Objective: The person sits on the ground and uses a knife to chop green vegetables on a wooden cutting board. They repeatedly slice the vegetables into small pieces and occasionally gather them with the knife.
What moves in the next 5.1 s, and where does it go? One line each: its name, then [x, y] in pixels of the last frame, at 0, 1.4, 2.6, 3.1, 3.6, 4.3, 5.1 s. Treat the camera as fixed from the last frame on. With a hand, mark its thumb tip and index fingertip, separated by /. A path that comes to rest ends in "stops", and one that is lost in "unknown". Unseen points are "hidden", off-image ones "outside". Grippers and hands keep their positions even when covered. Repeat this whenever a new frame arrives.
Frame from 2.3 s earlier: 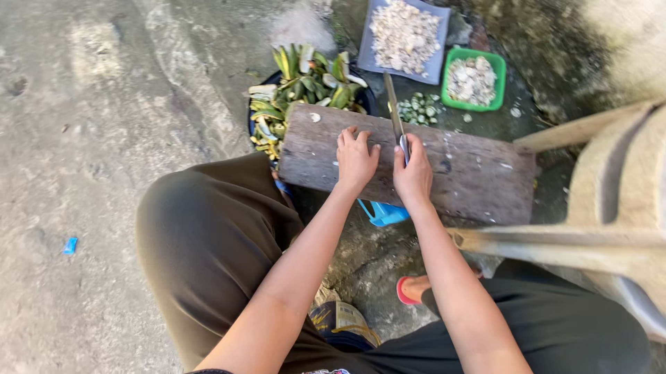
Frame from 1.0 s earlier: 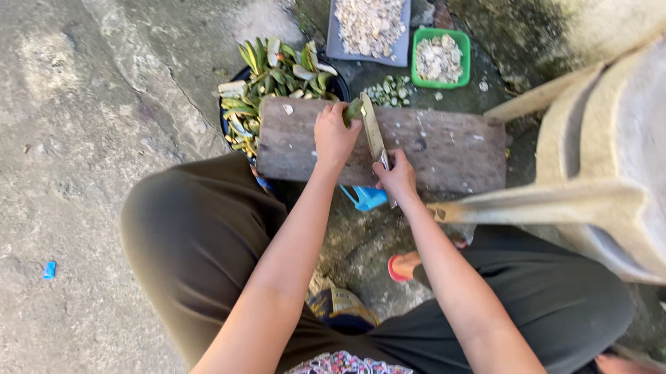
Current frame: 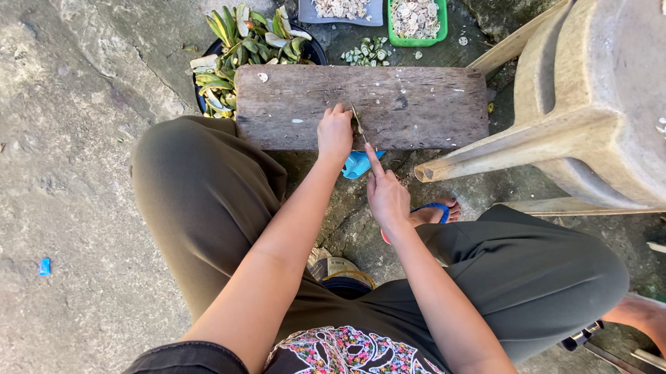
kitchen knife: [363, 136] [359, 124] [361, 144] [356, 126] [357, 143] [361, 135] [358, 123]
right hand: [371, 176]/[371, 144] [359, 156]/[364, 124] [365, 182]/[366, 149] [359, 154]/[364, 124] [363, 181]/[364, 147] [358, 162]/[365, 131] [356, 152]/[362, 121]

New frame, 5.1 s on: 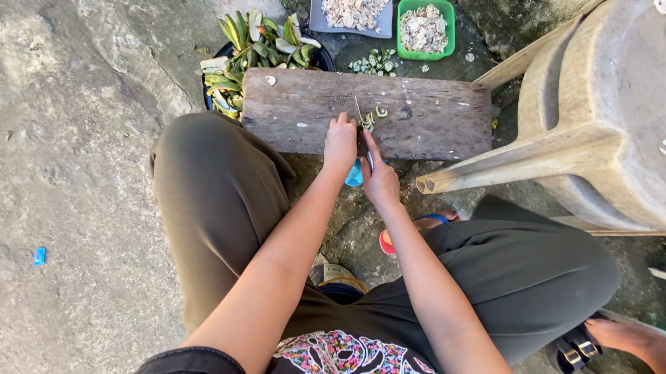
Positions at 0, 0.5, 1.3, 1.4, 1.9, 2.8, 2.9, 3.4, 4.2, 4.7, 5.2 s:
kitchen knife: [364, 131] [366, 149] [365, 149] [363, 146] [364, 130] [364, 130] [369, 137] [362, 138] [364, 147] [364, 128] [365, 147]
right hand: [361, 160]/[369, 130] [366, 186]/[371, 152] [367, 187]/[371, 155] [366, 182]/[369, 150] [361, 158]/[370, 128] [362, 160]/[372, 131] [366, 161]/[377, 132] [364, 172]/[370, 141] [366, 184]/[370, 151] [362, 156]/[371, 128] [368, 183]/[372, 151]

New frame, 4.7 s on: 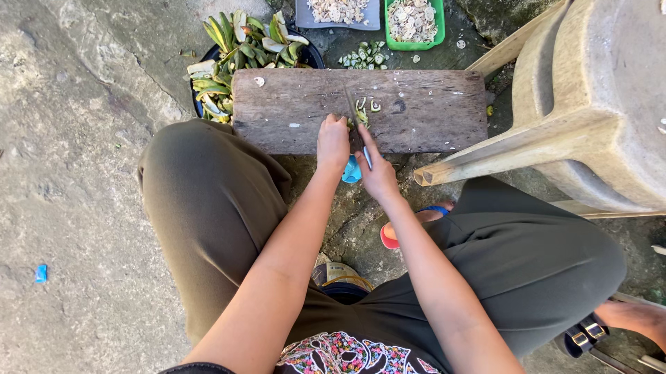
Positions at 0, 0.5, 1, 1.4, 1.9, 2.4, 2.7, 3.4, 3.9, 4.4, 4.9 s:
kitchen knife: [357, 125] [359, 144] [357, 125] [358, 141] [357, 125] [355, 138] [353, 126] [356, 137] [360, 131] [359, 138] [361, 130]
right hand: [357, 154]/[364, 124] [364, 181]/[366, 148] [356, 153]/[364, 123] [364, 178]/[366, 145] [357, 153]/[364, 123] [359, 173]/[363, 141] [354, 159]/[360, 129] [358, 169]/[362, 138] [360, 161]/[367, 132] [361, 168]/[366, 138] [363, 157]/[370, 129]

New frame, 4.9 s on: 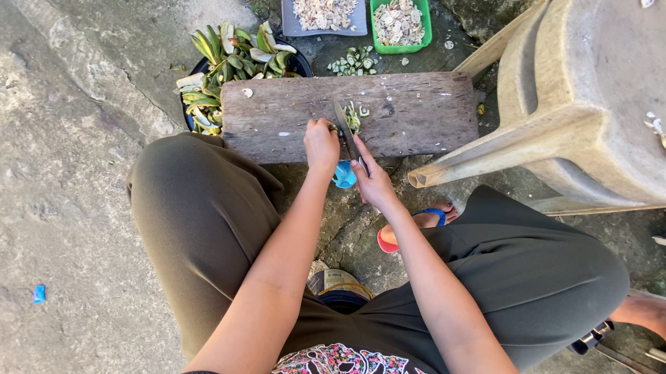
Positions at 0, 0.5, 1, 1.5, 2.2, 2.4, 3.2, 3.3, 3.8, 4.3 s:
kitchen knife: [349, 138] [390, 135] [359, 134] [371, 80] [365, 131] [388, 100] [362, 107] [363, 107] [354, 73] [352, 65]
green banana peel: [347, 122] [355, 120] [350, 111] [359, 52] hidden hidden hidden hidden hidden hidden
left hand: [331, 132]/[329, 127] [348, 130]/[340, 126] [350, 124]/[345, 106] [351, 64]/[349, 51] [301, 85]/[290, 77] [289, 111]/[277, 105] [264, 129]/[237, 126] [265, 127]/[237, 123] [283, 84]/[272, 73] [290, 59]/[271, 46]
right hand: [352, 164]/[358, 137] [380, 158]/[397, 133] [355, 157]/[367, 136] [366, 85]/[377, 71] [362, 131]/[368, 122] [388, 120]/[398, 114] [367, 129]/[373, 115] [366, 130]/[373, 115] [354, 104]/[364, 92] [347, 93]/[356, 100]

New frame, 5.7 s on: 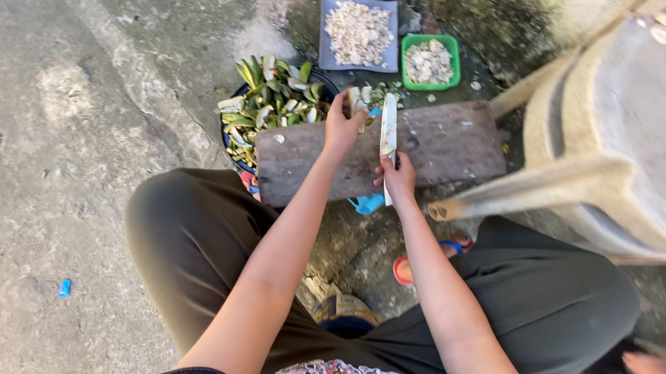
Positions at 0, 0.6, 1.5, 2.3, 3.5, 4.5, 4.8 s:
kitchen knife: [388, 140] [395, 159] [375, 152] [364, 142] [358, 138] [361, 136] [367, 146]
green banana peel: [354, 102] [364, 140] [360, 142] stops
left hand: [366, 110]/[353, 89] [356, 150]/[359, 121] [356, 141]/[357, 127] [349, 142]/[353, 129] [350, 145]/[350, 138] [350, 153]/[351, 135] [346, 146]/[347, 141]
right hand: [384, 155]/[385, 155] [390, 185]/[396, 178] [375, 176]/[380, 164] [369, 176]/[372, 150] [364, 167]/[367, 145] [365, 160]/[367, 139] [374, 181]/[376, 151]

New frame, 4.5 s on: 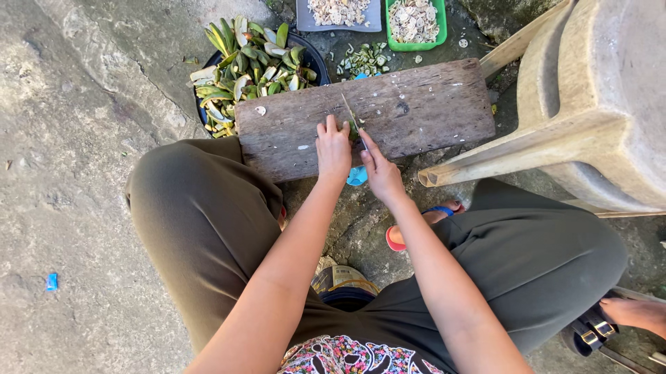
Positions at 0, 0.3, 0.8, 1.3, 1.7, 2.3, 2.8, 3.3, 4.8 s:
kitchen knife: [357, 126] [364, 138] [351, 133] [371, 137] [359, 144] [356, 125] [352, 137] [361, 129] [357, 146]
right hand: [361, 151]/[363, 129] [373, 174]/[373, 143] [365, 171]/[360, 140] [372, 169]/[376, 135] [368, 183]/[368, 149] [360, 160]/[364, 129] [362, 176]/[360, 144] [365, 160]/[370, 131] [366, 185]/[364, 154]

